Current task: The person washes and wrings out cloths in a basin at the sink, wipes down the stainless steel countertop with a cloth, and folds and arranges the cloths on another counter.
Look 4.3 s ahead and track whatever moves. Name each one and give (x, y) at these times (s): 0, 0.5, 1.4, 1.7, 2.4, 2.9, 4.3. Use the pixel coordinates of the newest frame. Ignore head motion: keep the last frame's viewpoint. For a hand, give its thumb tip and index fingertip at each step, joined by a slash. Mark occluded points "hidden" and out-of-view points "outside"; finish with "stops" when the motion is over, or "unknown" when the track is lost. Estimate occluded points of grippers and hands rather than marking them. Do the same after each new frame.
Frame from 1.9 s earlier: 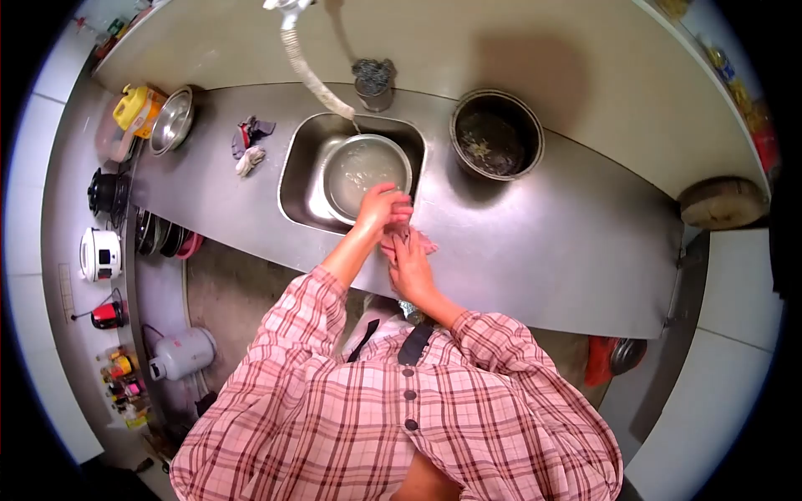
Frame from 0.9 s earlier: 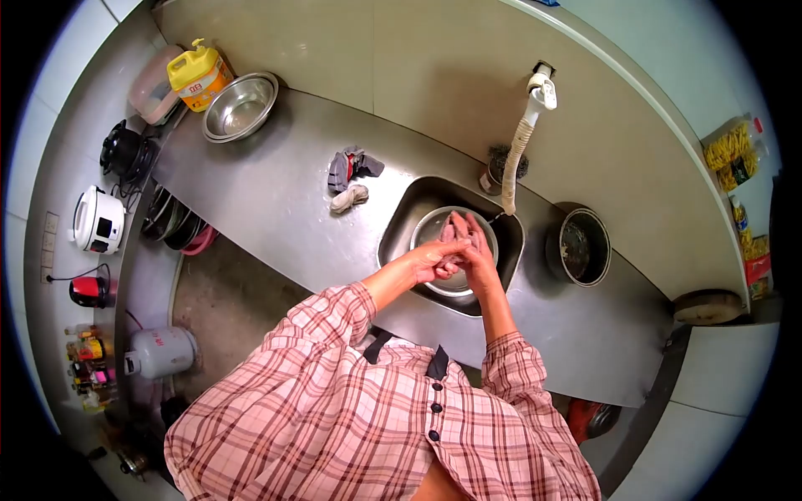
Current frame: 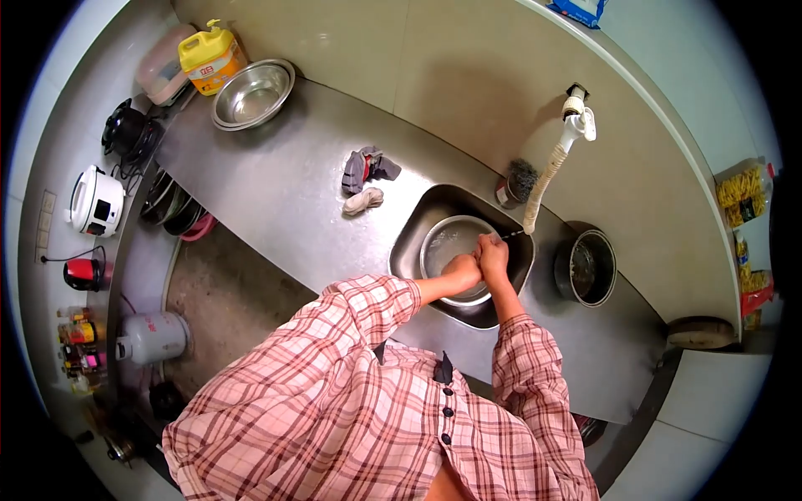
pink cloth: (479, 254) (465, 259) (318, 267) (343, 174) (566, 216) (594, 184) (528, 438)
gray cloth with navy and red stripes: (367, 168) (367, 168) (283, 188) (285, 225) (391, 209) (370, 241) (548, 352)
small white cloth: (362, 200) (362, 200) (279, 226) (283, 265) (369, 245) (351, 274) (538, 335)
left hand: (483, 267)/(476, 270) (443, 261)/(449, 208) (272, 200)/(264, 188) (277, 238)/(268, 224) (376, 221)/(371, 201) (355, 252)/(351, 234) (565, 346)/(558, 350)
right hand: (482, 236)/(480, 247) (482, 234)/(469, 239) (330, 285)/(309, 265) (347, 195)/(338, 181) (595, 199)/(605, 172) (599, 145)/(590, 106) (541, 443)/(539, 433)

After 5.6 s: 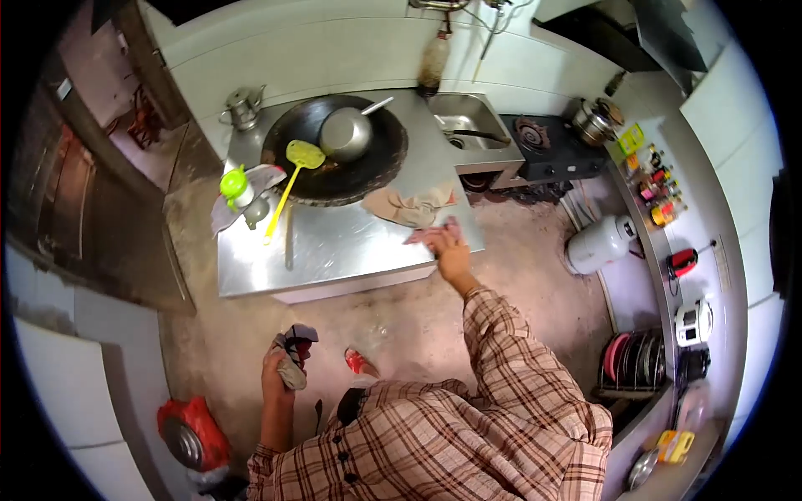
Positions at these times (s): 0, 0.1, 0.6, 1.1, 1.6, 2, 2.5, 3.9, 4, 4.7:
pink cloth: (434, 235) (469, 227) (483, 296) (555, 298) (554, 235) (528, 176) (476, 163) (530, 173) (529, 182) (516, 208)
gray cloth with navy and red stripes: (298, 341) (311, 332) (351, 297) (417, 318) (490, 278) (511, 247) (522, 269) (568, 250) (567, 255) (575, 313)
small white cloth: (289, 369) (299, 361) (336, 322) (407, 336) (480, 297) (510, 269) (532, 290) (580, 265) (579, 270) (587, 320)
left hand: (283, 353)/(289, 339) (292, 340)/(298, 327) (338, 302)/(332, 290) (403, 316)/(407, 315) (478, 278)/(481, 279) (506, 250)/(498, 247) (520, 277)/(519, 277) (574, 256)/(561, 259) (574, 261)/(560, 264) (581, 320)/(573, 322)
right hand: (436, 245)/(434, 239) (466, 235)/(467, 234) (496, 284)/(485, 280) (567, 291)/(556, 285) (555, 227)/(551, 227) (531, 168)/(529, 169) (475, 168)/(471, 169) (534, 175)/(528, 170) (528, 169)/(523, 167) (513, 193)/(510, 197)

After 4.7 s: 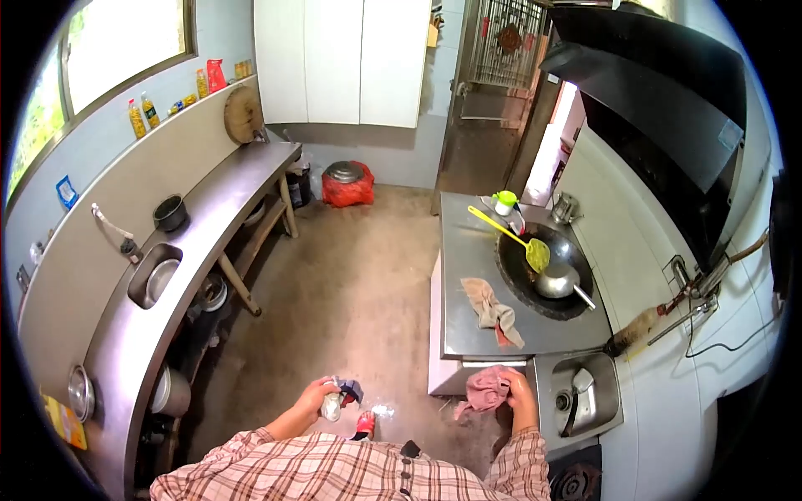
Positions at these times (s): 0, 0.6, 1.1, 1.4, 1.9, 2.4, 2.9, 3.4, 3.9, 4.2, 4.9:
pink cloth: (485, 390) (440, 337) (398, 339) (387, 363) (396, 379) (364, 360) (364, 303) (438, 264) (462, 261) stops
gray cloth with navy and red stripes: (348, 391) (372, 347) (382, 372) (364, 386) (339, 404) (330, 337) (336, 278) (449, 210) (389, 284) (355, 322) (373, 351)
small white cloth: (331, 406) (333, 353) (349, 372) (345, 391) (321, 391) (315, 336) (325, 276) (439, 219) (376, 278) (337, 315) (356, 330)
beige cloth with orange border: (493, 312) (493, 312) (493, 312) (493, 312) (493, 312) (493, 312) (493, 312) (493, 312) (484, 308) (499, 332) (411, 346)
left hand: (338, 389)/(341, 385) (352, 332)/(359, 334) (383, 359)/(385, 326) (369, 373)/(372, 372) (337, 372)/(336, 371) (330, 306)/(329, 305) (342, 250)/(340, 251) (451, 198)/(449, 194) (388, 263)/(386, 267) (351, 300)/(350, 303) (389, 332)/(395, 331)
right hand: (500, 372)/(495, 368) (441, 322)/(437, 328) (383, 330)/(383, 333) (367, 361)/(369, 355) (404, 378)/(409, 373) (397, 356)/(404, 355) (381, 320)/(387, 323) (466, 268)/(465, 272) (484, 313)/(491, 307) (514, 324)/(509, 321) (413, 320)/(413, 321)

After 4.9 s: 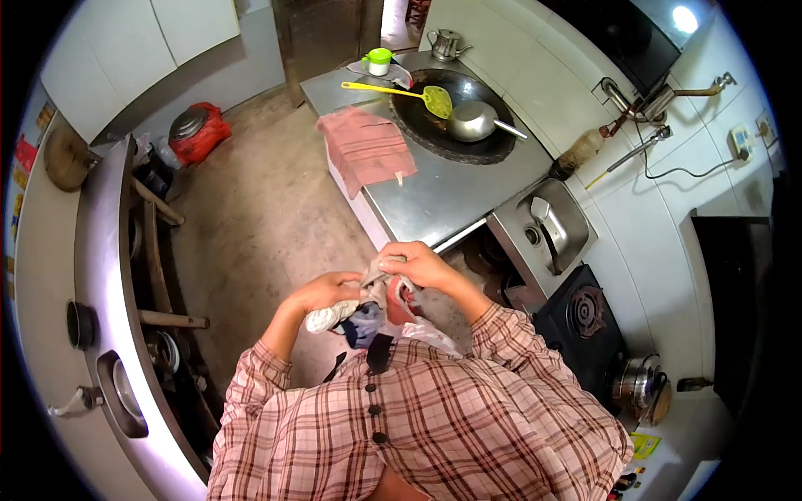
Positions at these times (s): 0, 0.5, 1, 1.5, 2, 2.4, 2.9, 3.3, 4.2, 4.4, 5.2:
gray cloth with navy and red stripes: (362, 324) (361, 280) (355, 315) (369, 312) (397, 279) (349, 318) (312, 317) (365, 206) (345, 234) (346, 249) (346, 306)
small white cloth: (328, 316) (330, 296) (330, 329) (347, 323) (369, 294) (327, 319) (288, 316) (351, 201) (321, 282) (326, 305) (326, 349)
beige cloth with orange border: (392, 288) (401, 249) (429, 209) (510, 207) (428, 232) (372, 284) (346, 295) (392, 234) (422, 200) stops
left hand: (365, 294)/(366, 283) (342, 257)/(341, 252) (331, 293)/(332, 297) (350, 288)/(350, 293) (397, 260)/(376, 226) (340, 283)/(339, 278) (297, 277)/(296, 277) (361, 167)/(352, 158) (313, 255)/(324, 238) (323, 280)/(328, 251) (350, 323)/(338, 292)
right hand: (383, 267)/(381, 265) (401, 214)/(404, 210) (436, 194)/(430, 179) (528, 190)/(529, 192) (448, 220)/(431, 204) (392, 268)/(385, 251) (381, 307)/(377, 282) (426, 222)/(420, 218) (369, 215)/(361, 224) (362, 219)/(355, 217) (349, 301)/(347, 294)

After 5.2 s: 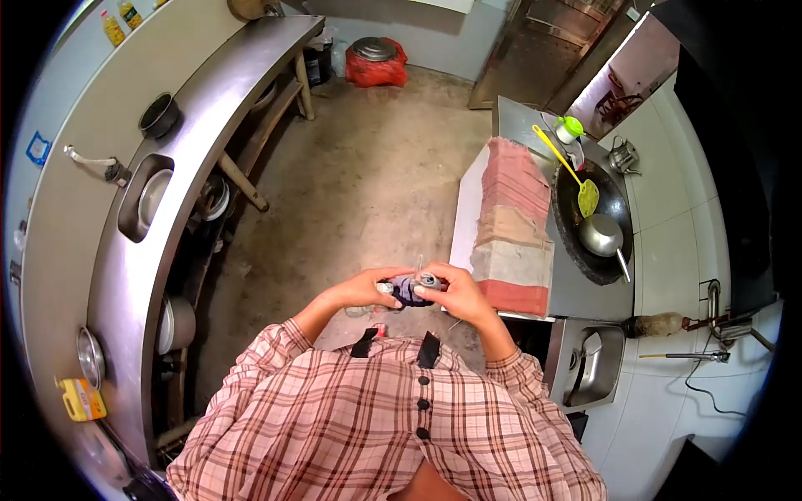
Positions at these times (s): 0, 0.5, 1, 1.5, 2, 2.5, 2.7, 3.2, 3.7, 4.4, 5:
gray cloth with navy and red stripes: (407, 289) (422, 275) (433, 254) (463, 148) (474, 151) (467, 120) (491, 119) (515, 126) (526, 114) stops
small white cloth: (361, 307) hidden hidden hidden hidden hidden hidden hidden (477, 113) hidden hidden
yellow slotted skimmer: (573, 174) (573, 174) (573, 174) (573, 174) (573, 174) (573, 174) (573, 174) (573, 174) (584, 168) (581, 171) (586, 193)
left hand: (398, 304)/(411, 274) (395, 286)/(396, 272) (416, 274)/(414, 261) (469, 175)/(460, 169) (450, 157)/(453, 153) (466, 102)/(472, 100) (510, 95)/(514, 92) (484, 129)/(485, 130) (490, 127)/(486, 130) (501, 129)/(495, 133) (510, 126)/(506, 129)
right hand: (419, 288)/(421, 282) (449, 270)/(455, 265) (457, 224)/(461, 224) (471, 159)/(474, 164) (499, 135)/(501, 140) (500, 143)/(500, 146) (527, 153)/(524, 159) (518, 137)/(532, 133) (536, 142)/(545, 143) (531, 144)/(538, 151) (543, 179)/(545, 186)

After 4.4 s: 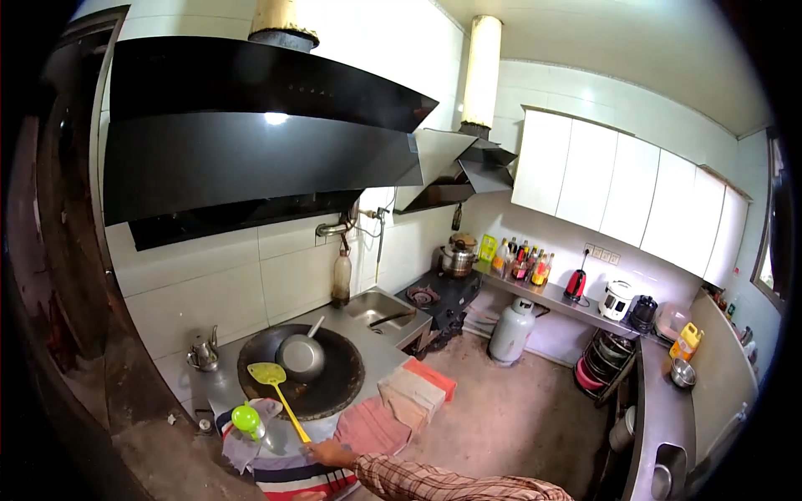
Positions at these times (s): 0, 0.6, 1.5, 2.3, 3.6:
small white cloth: hidden hidden (325, 461) (374, 463) (397, 479)
yellow slotted skimmer: (281, 396) (288, 386) (328, 388) stops
left hand: (326, 491)/(329, 496) (311, 485)/(315, 488) (313, 462)/(311, 457) (359, 479)/(362, 478) (383, 466)/(383, 464)
right hand: (310, 455)/(305, 446) (331, 428)/(332, 425) (333, 463)/(334, 465) (377, 461)/(375, 463) (426, 487)/(427, 485)

